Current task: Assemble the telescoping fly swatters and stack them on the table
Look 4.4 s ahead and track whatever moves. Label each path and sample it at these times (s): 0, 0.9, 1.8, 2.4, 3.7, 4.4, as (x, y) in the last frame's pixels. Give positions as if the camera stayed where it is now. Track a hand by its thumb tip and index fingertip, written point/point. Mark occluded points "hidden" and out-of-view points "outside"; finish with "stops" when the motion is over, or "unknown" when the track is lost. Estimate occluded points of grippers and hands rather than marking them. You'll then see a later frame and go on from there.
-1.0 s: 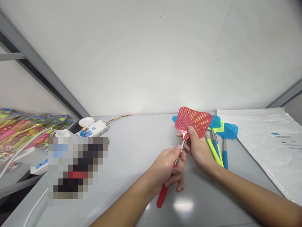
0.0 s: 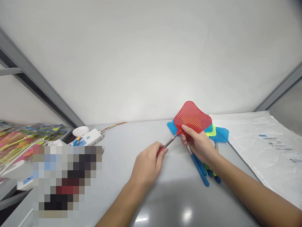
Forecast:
red telescoping fly swatter: (181, 131) (180, 131) (206, 121) (219, 123) (232, 112) (221, 132)
left hand: (165, 149)/(164, 154) (165, 149)/(168, 157) (161, 149)/(157, 159) (155, 147)/(146, 155) (150, 144)/(141, 153) (158, 148)/(149, 155)
right hand: (183, 125)/(183, 132) (185, 123)/(190, 136) (189, 125)/(181, 132) (203, 122)/(189, 129) (226, 108)/(214, 119) (193, 129)/(185, 138)

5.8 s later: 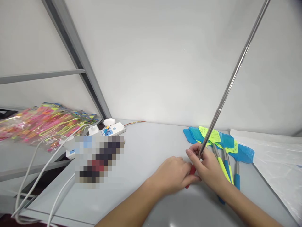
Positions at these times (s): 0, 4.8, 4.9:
red telescoping fly swatter: (232, 81) (193, 156) (193, 155)
left hand: (200, 180)/(189, 180) (150, 134)/(149, 132) (149, 134)/(148, 132)
right hand: (188, 151)/(190, 157) (248, 176)/(235, 165) (246, 175)/(234, 162)

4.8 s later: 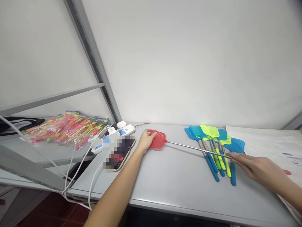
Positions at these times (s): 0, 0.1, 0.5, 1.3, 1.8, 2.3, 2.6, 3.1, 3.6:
red telescoping fly swatter: (193, 148) (193, 147) (193, 146) (172, 132) (162, 133) (167, 135) (163, 135) (171, 133) (223, 138)
left hand: (157, 132)/(155, 130) (156, 132)/(155, 131) (162, 132)/(157, 131) (141, 121)/(144, 122) (151, 125)/(157, 127) (164, 130)/(170, 134) (161, 130)/(167, 133) (168, 134)/(176, 136) (183, 149)/(185, 153)
right hand: (237, 160)/(228, 153) (236, 160)/(226, 150) (227, 159)/(221, 151) (204, 140)/(203, 140) (198, 148)/(196, 146) (185, 146)/(185, 153) (176, 143)/(178, 153) (187, 146)/(184, 150) (232, 153)/(229, 147)

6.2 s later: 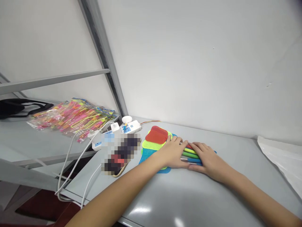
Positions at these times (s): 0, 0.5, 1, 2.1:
red telescoping fly swatter: (164, 137) (167, 139) (165, 140) (158, 152)
right hand: (190, 164)/(186, 145) (193, 163)/(190, 143) (193, 161)/(192, 144) (194, 158)/(193, 145)

